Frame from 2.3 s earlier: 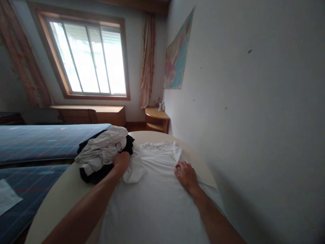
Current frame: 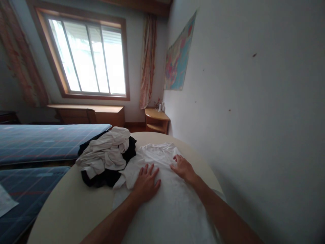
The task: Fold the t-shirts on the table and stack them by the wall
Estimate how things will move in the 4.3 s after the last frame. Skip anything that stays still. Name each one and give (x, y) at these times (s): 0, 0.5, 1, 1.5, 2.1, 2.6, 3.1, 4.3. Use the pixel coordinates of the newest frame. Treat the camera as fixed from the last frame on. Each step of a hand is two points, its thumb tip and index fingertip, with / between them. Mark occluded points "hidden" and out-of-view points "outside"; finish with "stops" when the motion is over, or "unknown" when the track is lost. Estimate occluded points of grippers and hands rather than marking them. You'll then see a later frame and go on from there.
white t-shirt: (164, 193) (165, 194) (164, 186) (163, 187) (162, 188) (162, 183) (163, 188) (163, 192)
left hand: (160, 180)/(159, 168) (160, 178)/(160, 166) (160, 165)/(161, 157) (151, 165)/(149, 157) (150, 172)/(148, 162) (151, 162)/(149, 154) (148, 171)/(148, 162) (150, 180)/(150, 169)
right hand: (171, 165)/(173, 160) (176, 180)/(176, 168) (173, 168)/(174, 160) (172, 163)/(174, 156) (168, 165)/(172, 158) (168, 157)/(173, 151) (178, 161)/(181, 157) (183, 186)/(184, 174)

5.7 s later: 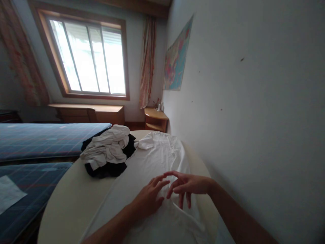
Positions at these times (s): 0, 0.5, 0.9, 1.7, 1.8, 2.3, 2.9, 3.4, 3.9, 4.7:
left hand: (161, 199)/(170, 182) (174, 227)/(184, 226) (166, 237)/(178, 214) unknown
right hand: (173, 190)/(163, 178) (174, 170)/(172, 166) (174, 164)/(172, 166) (175, 164)/(174, 166) (175, 164)/(174, 166) (172, 154)/(172, 152) (170, 153)/(166, 150) (167, 167)/(162, 162) (166, 174)/(161, 167) (159, 173)/(161, 164)

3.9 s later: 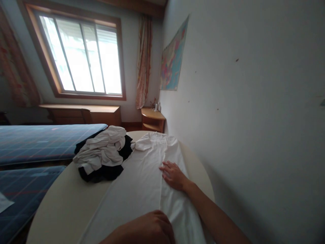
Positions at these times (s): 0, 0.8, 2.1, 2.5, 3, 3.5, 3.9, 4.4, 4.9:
white t-shirt: (151, 183) (150, 185) (155, 176) (153, 173) (156, 176) (158, 179) (162, 179) stops
right hand: (163, 175)/(159, 169) (157, 175)/(159, 165) (166, 150)/(166, 147) (165, 147)/(167, 144) (162, 147)/(169, 146) (164, 154)/(166, 150) (162, 154)/(167, 150) (162, 154)/(162, 152) (159, 158)/(161, 152)

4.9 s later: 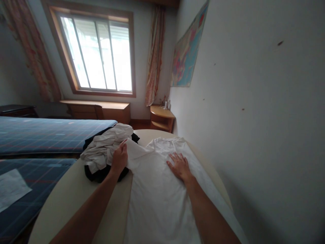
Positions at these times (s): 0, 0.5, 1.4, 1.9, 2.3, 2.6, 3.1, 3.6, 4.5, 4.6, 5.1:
white t-shirt: (169, 186) (175, 189) (171, 184) (169, 183) (170, 185) (173, 188) (175, 188) (174, 186) (176, 179) (175, 179) (173, 183)
left hand: (125, 144)/(129, 140) (126, 148)/(131, 141) (134, 149)/(138, 145) (139, 150)/(143, 145) (153, 164)/(158, 157) (154, 181)/(154, 164) (141, 176)/(145, 174) (141, 176)/(146, 173) (141, 177)/(148, 170) (141, 176)/(148, 170) (143, 175)/(148, 171)
right hand: (167, 161)/(170, 154) (176, 164)/(178, 157) (154, 155)/(153, 154) (149, 143)/(146, 143) (149, 151)/(152, 154) (163, 147)/(163, 149) (170, 157)/(168, 154) (174, 156)/(174, 156) (154, 138)/(154, 140) (154, 139)/(155, 140) (157, 153)/(157, 151)

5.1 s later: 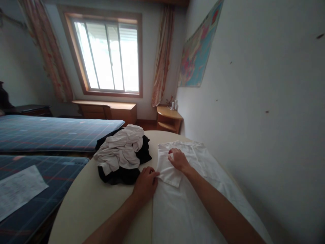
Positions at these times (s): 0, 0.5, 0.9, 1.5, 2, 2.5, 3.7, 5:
white t-shirt: (187, 190) (189, 198) (189, 201) (188, 199) (185, 196) (183, 194) (184, 190) (185, 192)
left hand: (155, 179)/(160, 175) (156, 177)/(160, 174) (157, 175)/(157, 171) (155, 176)/(155, 173) (152, 172)/(152, 169) (152, 172)/(151, 169) (157, 180)/(159, 172) (164, 199)/(174, 186)
right hand: (169, 156)/(168, 154) (171, 180)/(170, 180) (171, 181)/(171, 169) (168, 181)/(169, 168) (182, 167)/(186, 159) (181, 162)/(183, 157) (164, 148)/(164, 147) (173, 175)/(172, 163)

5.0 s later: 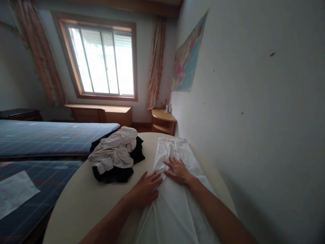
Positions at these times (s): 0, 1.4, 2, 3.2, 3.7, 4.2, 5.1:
white t-shirt: (175, 186) (173, 183) (173, 184) (174, 188) (174, 186) (169, 184) (168, 185)
left hand: (155, 193)/(165, 181) (159, 204)/(161, 199) (146, 182)/(152, 175) (158, 192)/(163, 188) outside/(189, 219) (166, 231)/(175, 211) outside
right hand: (164, 172)/(164, 162) (158, 176)/(156, 171) (167, 173)/(162, 173) (186, 227)/(177, 223) (189, 187)/(187, 176) (182, 179)/(180, 172) (192, 175)/(191, 178)

